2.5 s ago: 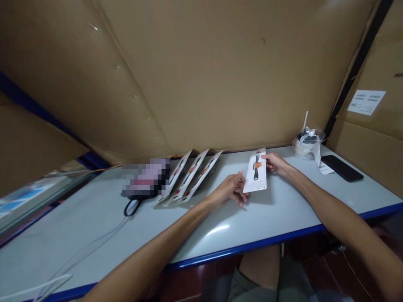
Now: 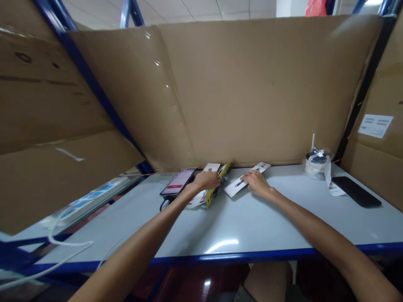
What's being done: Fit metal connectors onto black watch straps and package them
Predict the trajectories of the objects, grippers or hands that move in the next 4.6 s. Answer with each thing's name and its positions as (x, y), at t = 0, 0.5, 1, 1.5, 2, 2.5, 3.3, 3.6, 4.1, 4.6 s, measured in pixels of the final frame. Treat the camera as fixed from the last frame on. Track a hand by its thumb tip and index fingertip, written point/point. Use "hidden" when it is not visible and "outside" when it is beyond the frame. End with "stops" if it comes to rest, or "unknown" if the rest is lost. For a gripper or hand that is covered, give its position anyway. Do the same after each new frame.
white carded tool package: (247, 180) (234, 182) (248, 181) (261, 180) (279, 163) (293, 168) stops
white carded tool package: (220, 179) (223, 182) (227, 182) (253, 182) (277, 169) (289, 174) stops
white printed package card: (214, 183) (216, 181) (220, 175) (245, 184) (279, 181) (282, 184) stops
white printed package card: (205, 185) (202, 182) (199, 183) (201, 184) (201, 184) (205, 181) (237, 187) (233, 184) (222, 180) (223, 181)
left hand: (221, 178)/(216, 181) (218, 174)/(216, 179) (220, 183)/(219, 184) (254, 181)/(244, 191) (280, 192)/(279, 191) (216, 171)/(213, 171) (228, 173)/(226, 173) (223, 167)/(239, 173) (214, 172)/(229, 169) (212, 172)/(228, 170)
right hand: (250, 183)/(241, 181) (244, 181)/(232, 175) unknown

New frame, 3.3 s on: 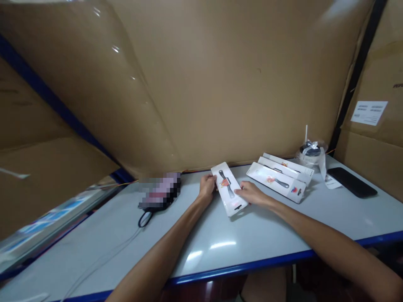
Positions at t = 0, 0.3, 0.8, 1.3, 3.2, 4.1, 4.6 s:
white printed package card: (229, 189) (223, 186) (212, 183) (212, 184) (225, 207) (187, 196) (187, 196)
black two-handled tool: hidden hidden hidden hidden (211, 173) (234, 194) (252, 185)
clear plastic blister shell: hidden hidden hidden hidden (213, 176) (234, 187) (225, 189)
left hand: (219, 174)/(216, 174) (211, 168)/(230, 173) (203, 174)/(220, 169) (200, 174)/(219, 170) (198, 166)/(216, 160) (239, 179)/(240, 173) (229, 179)/(229, 172)
right hand: (234, 190)/(238, 194) (227, 185)/(229, 191) (221, 200)/(223, 191) (224, 199)/(221, 190) (246, 233)/(234, 235) (234, 179)/(233, 185) (249, 171)/(244, 179)

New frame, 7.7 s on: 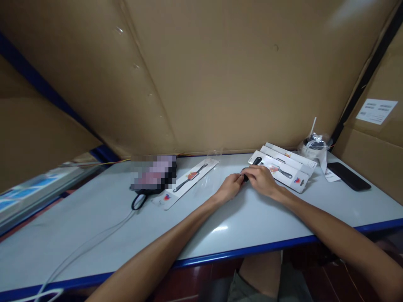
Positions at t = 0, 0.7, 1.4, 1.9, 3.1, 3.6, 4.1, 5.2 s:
black two-handled tool: (245, 175) (244, 173) (244, 173) (244, 172) (246, 173) (245, 174) (242, 171) (237, 168)
left hand: (245, 176)/(242, 185) (244, 175)/(242, 183) (244, 174)/(241, 183) (243, 174)/(242, 182) (244, 176)/(243, 185) (244, 175)/(243, 186) (240, 171)/(240, 179) (234, 171)/(234, 178)
right hand: (248, 173)/(240, 177) (248, 174)/(240, 176) (249, 174)/(239, 174) (252, 171)/(243, 171) (246, 172)/(244, 170) (248, 173)/(243, 175) (251, 171)/(247, 171) (259, 171)/(258, 177)

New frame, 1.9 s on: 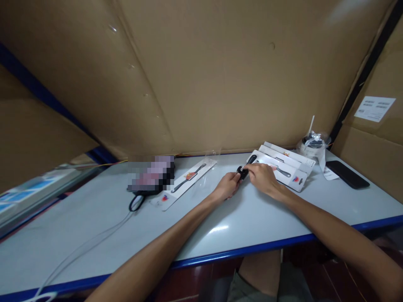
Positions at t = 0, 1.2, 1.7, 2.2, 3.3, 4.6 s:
black two-handled tool: (242, 172) (244, 172) (243, 173) (240, 171) (235, 167) (245, 182)
left hand: (241, 174)/(240, 182) (242, 176)/(241, 185) (242, 175)/(242, 185) (238, 171)/(238, 179) (232, 170)/(232, 178) (240, 177)/(239, 182)
right hand: (250, 171)/(241, 170) (244, 172)/(242, 169) (247, 172)/(241, 174) (249, 170)/(245, 171) (257, 171)/(257, 177) (274, 167)/(280, 165)

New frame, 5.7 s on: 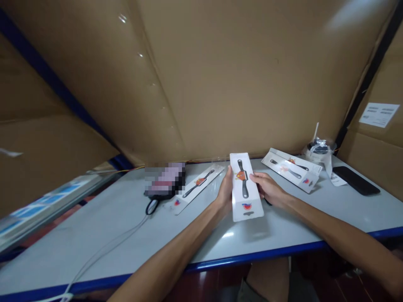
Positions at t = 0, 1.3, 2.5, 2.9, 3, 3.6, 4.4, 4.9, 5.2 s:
white printed package card: (244, 186) (226, 178) hidden (368, 229) (359, 225) (348, 225) (328, 210) stops
black two-handled tool: hidden hidden (210, 166) (215, 167) (215, 168) (222, 169) (227, 172) (236, 175) (244, 181)
clear plastic blister shell: hidden hidden (209, 166) (214, 170) (214, 170) (222, 173) (227, 175) (237, 176) (241, 176)
left hand: (233, 166)/(252, 169) (216, 163)/(232, 161) (197, 163)/(212, 159) (202, 162)/(217, 158) (203, 162)/(218, 158) (210, 163)/(226, 159) (219, 163)/(231, 163) (231, 163)/(246, 166) (248, 168)/(252, 168)
right hand: (246, 174)/(249, 181) (242, 195)/(237, 198) unknown

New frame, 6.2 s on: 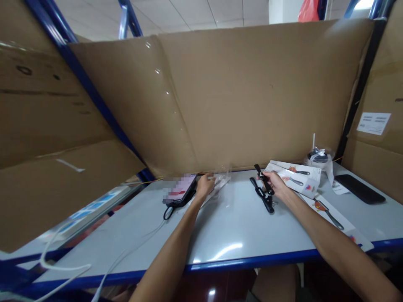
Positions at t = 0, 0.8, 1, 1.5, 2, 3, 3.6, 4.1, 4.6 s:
black two-handled tool: (264, 179) (256, 176) (254, 177) (251, 176) (249, 175) (251, 181) (249, 180) (249, 181) (249, 184)
clear plastic blister shell: (233, 184) (223, 182) stops
right hand: (262, 174)/(260, 174) (258, 170)/(260, 170) (255, 171)/(256, 170) (250, 174)/(252, 172) (250, 173)/(252, 174) (252, 185)/(256, 187) (247, 177)/(251, 185) (254, 182)/(247, 182) (253, 185)/(244, 184)

